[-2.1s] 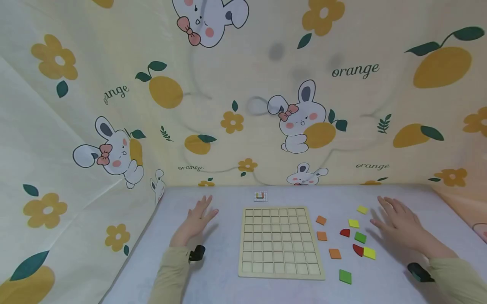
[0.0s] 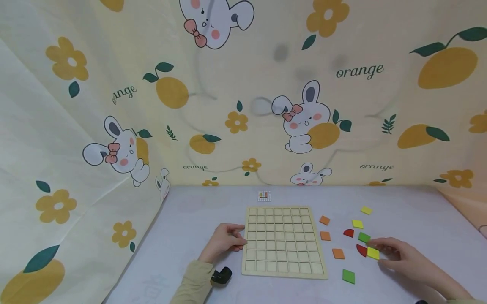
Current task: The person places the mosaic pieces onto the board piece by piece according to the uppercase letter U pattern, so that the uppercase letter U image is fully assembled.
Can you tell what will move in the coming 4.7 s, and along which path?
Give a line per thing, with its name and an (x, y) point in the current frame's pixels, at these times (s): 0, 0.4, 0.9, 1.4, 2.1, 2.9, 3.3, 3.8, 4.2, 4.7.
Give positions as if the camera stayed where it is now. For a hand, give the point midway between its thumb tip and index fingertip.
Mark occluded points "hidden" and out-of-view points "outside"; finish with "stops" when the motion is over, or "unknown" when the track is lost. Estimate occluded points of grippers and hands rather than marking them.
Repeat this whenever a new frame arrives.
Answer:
yellow square tile: (373, 253) (373, 254) (373, 253) (361, 233) (310, 216) (270, 220) (263, 220) stops
right hand: (375, 252) (375, 253) (375, 253) (363, 233) (314, 216) (274, 220) (267, 219) (266, 216) (266, 216) (275, 216)

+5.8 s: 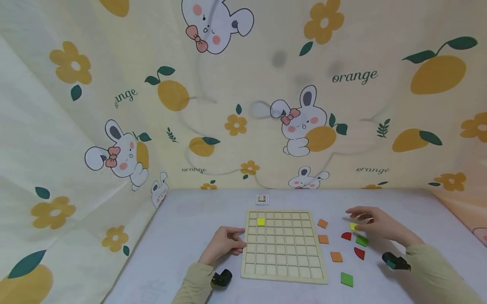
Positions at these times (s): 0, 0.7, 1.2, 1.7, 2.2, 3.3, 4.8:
yellow square tile: (355, 226) (354, 226) (346, 217) (311, 210) (280, 218) (261, 231) (261, 230)
right hand: (353, 221) (356, 228) (348, 217) (314, 210) (283, 217) (265, 230) (291, 215)

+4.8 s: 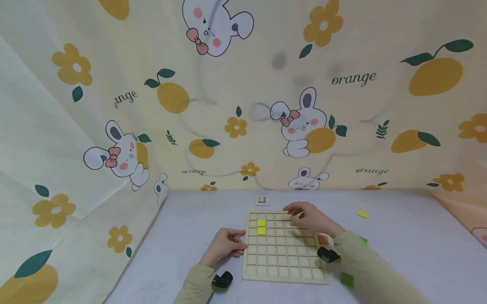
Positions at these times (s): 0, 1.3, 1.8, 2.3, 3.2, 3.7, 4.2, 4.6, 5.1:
yellow square tile: (363, 214) (363, 214) (362, 214) (364, 215) (365, 218) (354, 216) (315, 216) (286, 224) (262, 237)
right hand: (291, 216) (364, 214) (363, 215) (365, 216) (368, 219) (356, 215) (319, 214) (290, 222) (267, 236)

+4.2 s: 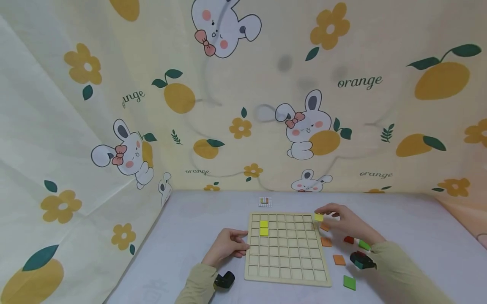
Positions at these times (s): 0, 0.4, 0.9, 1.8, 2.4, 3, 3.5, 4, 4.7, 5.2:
yellow square tile: (318, 218) (289, 225) (265, 238) stops
right hand: (322, 217) (293, 224) (269, 237) (267, 239) (273, 234) (326, 233) (358, 248) (365, 255) (363, 259) (359, 253)

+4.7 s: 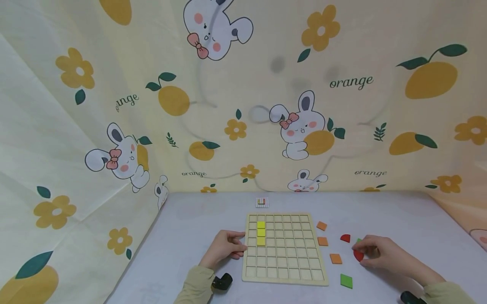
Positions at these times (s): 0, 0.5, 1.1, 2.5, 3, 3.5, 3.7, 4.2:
red quarter-circle tile: (358, 255) (354, 250) (310, 238) (262, 250) stops
right hand: (359, 257) (355, 251) (313, 238) (265, 250) (263, 250) (264, 249) (264, 249) (275, 243)

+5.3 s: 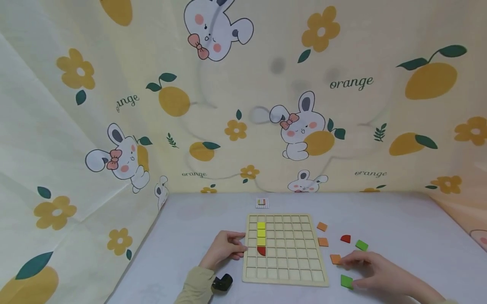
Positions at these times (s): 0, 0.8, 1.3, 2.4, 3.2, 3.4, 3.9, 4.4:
green square tile: (346, 281) (346, 280) (344, 276) (272, 253) stops
right hand: (349, 271) (350, 276) (349, 273) (278, 253) (276, 250) (277, 250) (308, 235) (353, 235)

